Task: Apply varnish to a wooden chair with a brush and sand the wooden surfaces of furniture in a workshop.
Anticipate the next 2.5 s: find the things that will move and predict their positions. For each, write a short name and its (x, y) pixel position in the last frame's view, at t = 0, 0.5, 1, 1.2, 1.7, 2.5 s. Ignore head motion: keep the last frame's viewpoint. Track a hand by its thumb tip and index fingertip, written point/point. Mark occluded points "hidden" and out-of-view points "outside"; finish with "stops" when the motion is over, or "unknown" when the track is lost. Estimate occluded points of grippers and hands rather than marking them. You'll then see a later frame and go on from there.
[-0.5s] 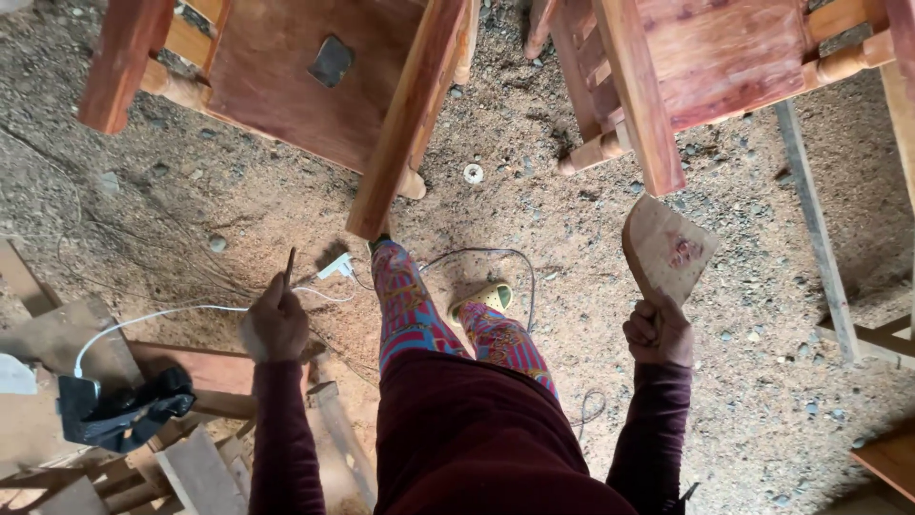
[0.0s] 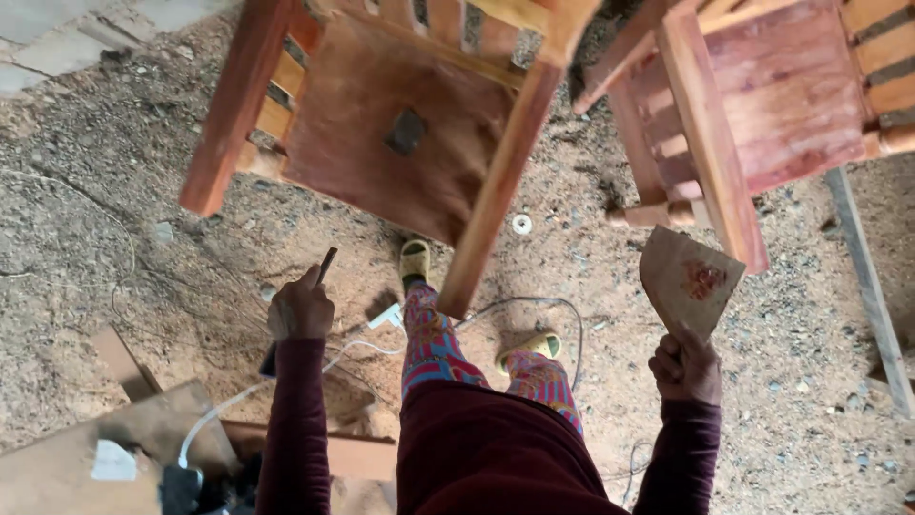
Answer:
wooden board with reddish putty: (689, 282) (509, 208) (475, 200) (474, 213) (548, 246) (498, 282)
thin putty knife: (325, 267) (244, 206) (240, 203) (244, 188) (201, 112) (178, 70)
left hand: (320, 287)/(314, 269) (238, 220)/(239, 213) (230, 211)/(235, 204) (235, 197)/(241, 187) (187, 120)/(197, 112) (154, 67)/(171, 66)
right hand: (684, 328)/(681, 329) (510, 257)/(513, 256) (473, 240)/(476, 246) (472, 252)/(475, 257) (505, 273)/(506, 279) (458, 287)/(457, 297)

